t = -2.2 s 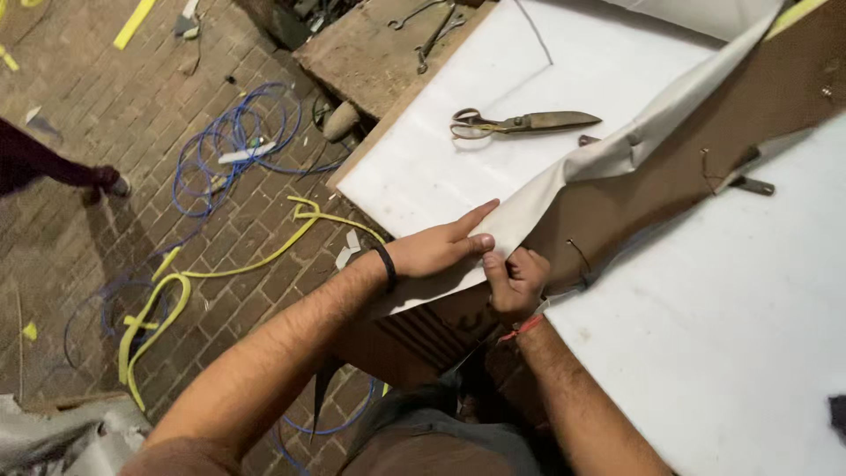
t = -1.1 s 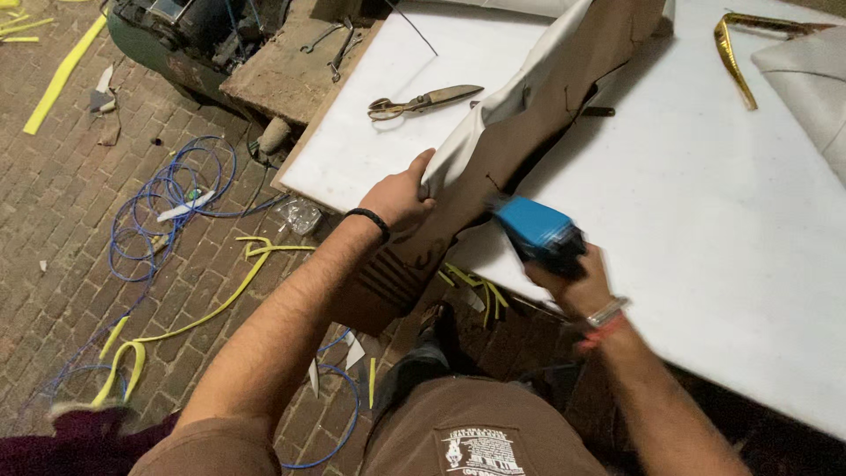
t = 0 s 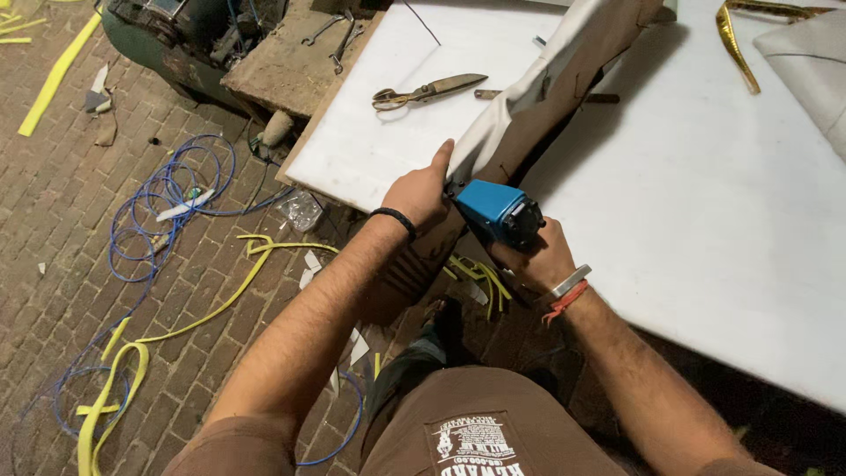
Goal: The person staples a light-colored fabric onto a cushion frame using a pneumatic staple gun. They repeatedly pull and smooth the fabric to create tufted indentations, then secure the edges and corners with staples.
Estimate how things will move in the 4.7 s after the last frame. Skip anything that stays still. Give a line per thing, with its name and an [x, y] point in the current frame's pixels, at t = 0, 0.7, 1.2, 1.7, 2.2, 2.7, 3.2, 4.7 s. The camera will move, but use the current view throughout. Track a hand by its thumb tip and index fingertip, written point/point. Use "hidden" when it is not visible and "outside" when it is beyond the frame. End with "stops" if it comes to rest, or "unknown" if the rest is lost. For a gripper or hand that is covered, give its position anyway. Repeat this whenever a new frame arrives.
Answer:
long tufted cushion panel with loose light fabric: [509, 139] [521, 155] [491, 227] [514, 212] [503, 210] [506, 188] [531, 174] [545, 175]
blue pneumatic staple gun: [502, 222] [609, 247] [787, 278] [786, 305] stops
left hand: [433, 203]/[445, 139] [439, 215]/[456, 163] [404, 309]/[410, 267] [499, 227]/[506, 201] [503, 158]/[479, 160] [589, 145]/[603, 139] [604, 135]/[613, 130] [591, 68]/[590, 64]
right hand: [497, 244]/[502, 242] [590, 271]/[604, 265] [762, 288]/[782, 261] [647, 238]/[651, 245] [609, 223]/[607, 227] [599, 185]/[592, 197] [710, 158]/[722, 172] [706, 137]/[707, 152]

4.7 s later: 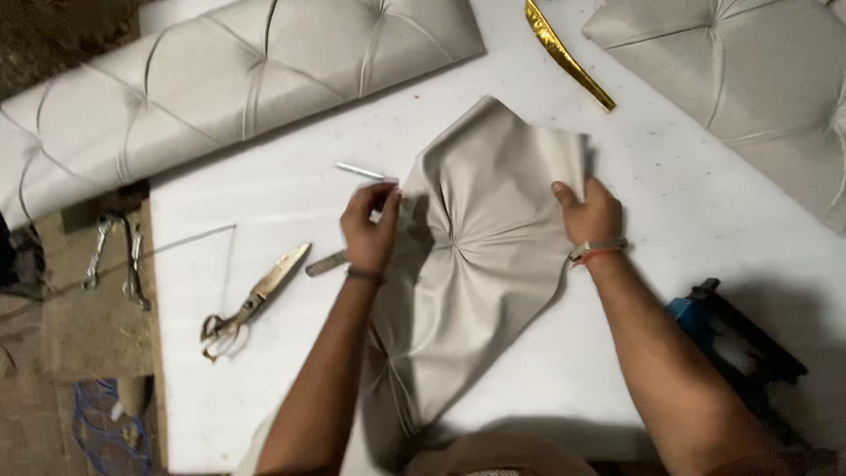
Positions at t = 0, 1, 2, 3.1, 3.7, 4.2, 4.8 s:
long tufted cushion panel with loose light fabric: [416, 344] [401, 355] [394, 336] [365, 353] [377, 358] [385, 365] [379, 371]
left hand: [396, 193]/[393, 187] [451, 261]/[463, 251] [471, 298]/[483, 281] [419, 363]/[419, 357] [465, 365]/[462, 352] [482, 354]/[493, 330] [440, 368]/[443, 364]
right hand: [564, 182]/[573, 189] [467, 293]/[455, 276] [485, 303]/[492, 306] [497, 331]/[507, 325] [501, 336]/[506, 329] [504, 342]/[501, 332] [496, 344]/[504, 345]

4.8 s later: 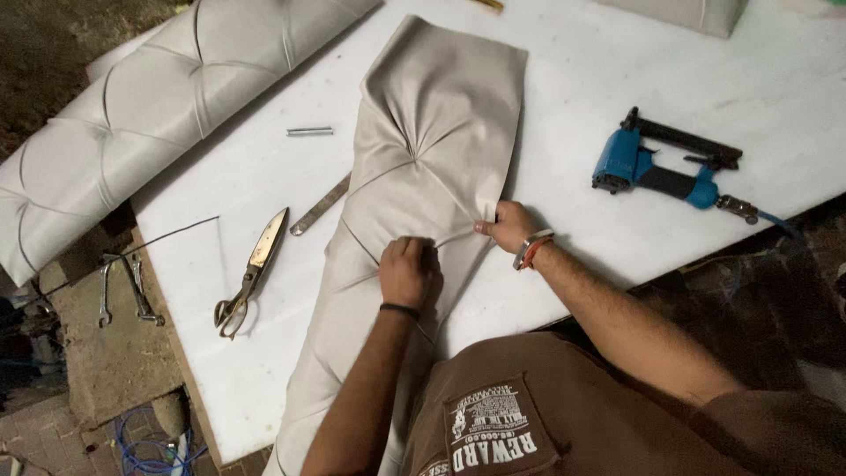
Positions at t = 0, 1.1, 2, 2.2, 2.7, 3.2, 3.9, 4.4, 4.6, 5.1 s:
long tufted cushion panel with loose light fabric: [377, 278] [387, 291] [368, 267] [366, 266] [362, 273] stops
left hand: [427, 250]/[428, 246] [468, 250]/[463, 246] [387, 352]/[358, 326] [407, 356]/[357, 333] [420, 241]/[403, 214] [416, 231]/[417, 227] [455, 212]/[450, 188] [451, 214]/[451, 203] [448, 213]/[449, 205] [417, 342]/[390, 293]
right hand: [474, 225]/[482, 227] [470, 244]/[479, 230] [450, 212]/[462, 212] [449, 212]/[462, 214] [452, 210]/[451, 203] [460, 215]/[472, 215] [460, 219]/[466, 206] [459, 218]/[473, 213] [458, 219]/[478, 222] [453, 214]/[476, 215]

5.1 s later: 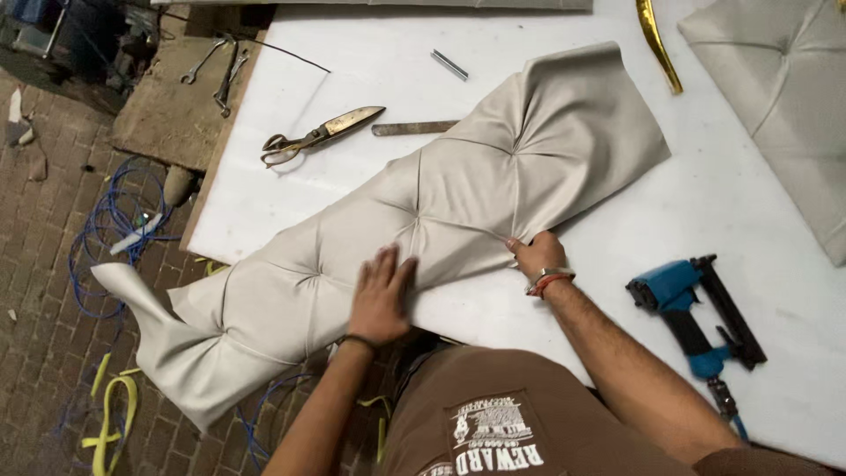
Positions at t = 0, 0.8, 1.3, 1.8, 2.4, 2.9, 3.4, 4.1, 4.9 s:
long tufted cushion panel with loose light fabric: [403, 225] [407, 221] [416, 228] [413, 237] [414, 237] [410, 238] [414, 236] [439, 205] [441, 180]
left hand: [400, 310]/[412, 257] [375, 323]/[376, 262] [408, 325]/[388, 267] [479, 242]/[481, 235] [497, 252]/[502, 245] [505, 247]/[507, 243] [411, 321]/[418, 273] [376, 311]/[377, 240] [454, 107]/[441, 90]
right hand: [508, 240]/[524, 256] [512, 224]/[522, 245] [521, 235]/[530, 255] [526, 249]/[535, 248] [528, 255]/[532, 257] [523, 247]/[530, 258] [519, 246]/[531, 265] [503, 126]/[500, 141] [469, 123]/[462, 134]

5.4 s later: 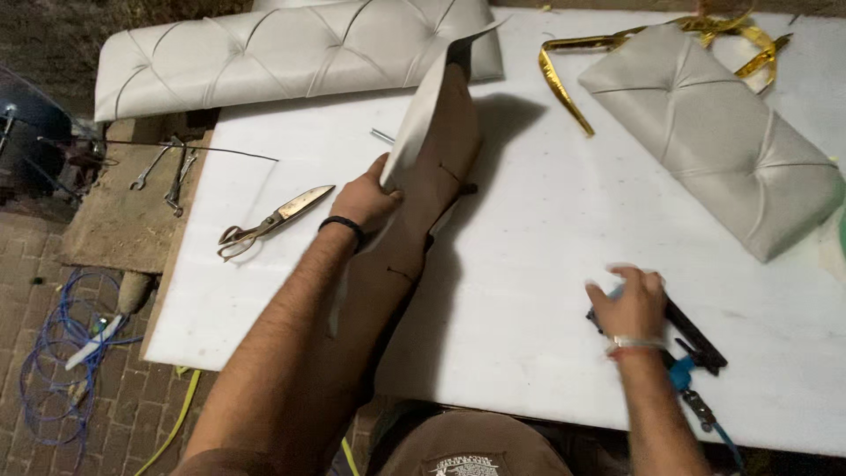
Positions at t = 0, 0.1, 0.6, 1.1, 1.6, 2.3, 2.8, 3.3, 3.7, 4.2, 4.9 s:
long tufted cushion panel with loose light fabric: [403, 238] [405, 236] [402, 237] [402, 241] [404, 244] [417, 289] [428, 307] stops
blue pneumatic staple gun: [654, 324] [651, 320] [599, 275] [462, 204] [457, 209] [643, 297] [689, 343] [634, 287] [583, 252] [581, 268] [615, 288]
strip of metal staples: [383, 136] [383, 136] [383, 136] [383, 136] [383, 136] [383, 136] [383, 136] [383, 136] [383, 136] [422, 161] hidden
left hand: [400, 197]/[386, 154] [401, 196]/[384, 150] [401, 194]/[387, 160] [402, 195]/[390, 163] [400, 205]/[387, 148] [496, 290]/[530, 251] [589, 339]/[582, 301] [544, 324]/[523, 313] [394, 180]/[405, 154] [428, 158]/[427, 155] [596, 307]/[583, 264]
right hand: [586, 287]/[615, 267] [598, 322]/[658, 293] [574, 284]/[589, 280] [456, 221]/[459, 211] [451, 230]/[453, 212] [630, 311]/[623, 290] [708, 357]/[680, 329] [646, 305]/[623, 274] [594, 260]/[569, 234] [590, 270]/[568, 245] [638, 310]/[608, 284]

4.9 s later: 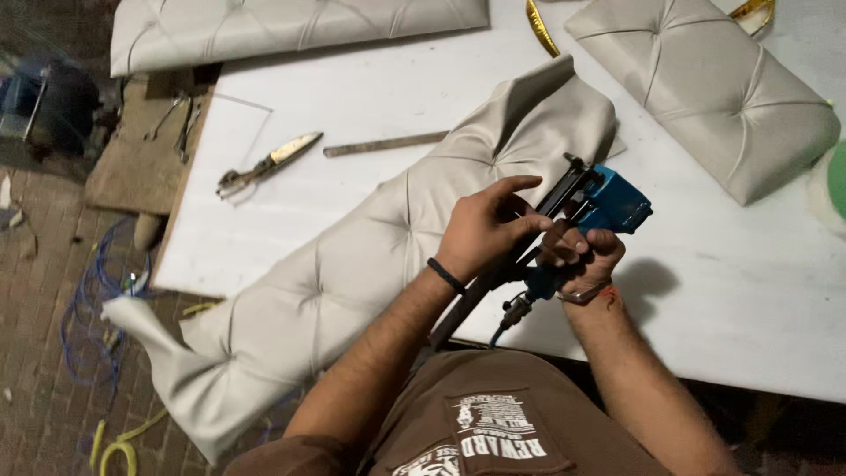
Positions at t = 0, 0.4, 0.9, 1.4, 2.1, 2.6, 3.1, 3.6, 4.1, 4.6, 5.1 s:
long tufted cushion panel with loose light fabric: [390, 238] [390, 238] [390, 238] [391, 237] [408, 211] [357, 157] [346, 153] [349, 150] [366, 178] [380, 193] [379, 191]
blue pneumatic staple gun: [582, 222] [595, 206] [568, 202] [591, 231] [599, 246] [599, 246] [599, 246] [599, 246] [599, 246] [586, 239] [430, 149]
left hand: [541, 223]/[534, 184] [490, 222]/[508, 220] [503, 217]/[508, 227] [373, 302]/[371, 263] [385, 320]/[366, 250] [381, 143]/[391, 101] [359, 134]/[368, 100] [339, 118]/[356, 106] [376, 144]/[362, 101] [382, 151]/[368, 107] [383, 150]/[368, 107]
right hand: [596, 238]/[568, 214] [599, 207]/[595, 211] [570, 198]/[565, 213] [566, 257]/[581, 217] [460, 156]/[467, 145] [402, 142]/[399, 139] [361, 129]/[374, 168] [382, 146]/[376, 165] [450, 178]/[448, 177] [565, 260]/[599, 222] [422, 167]/[428, 157]

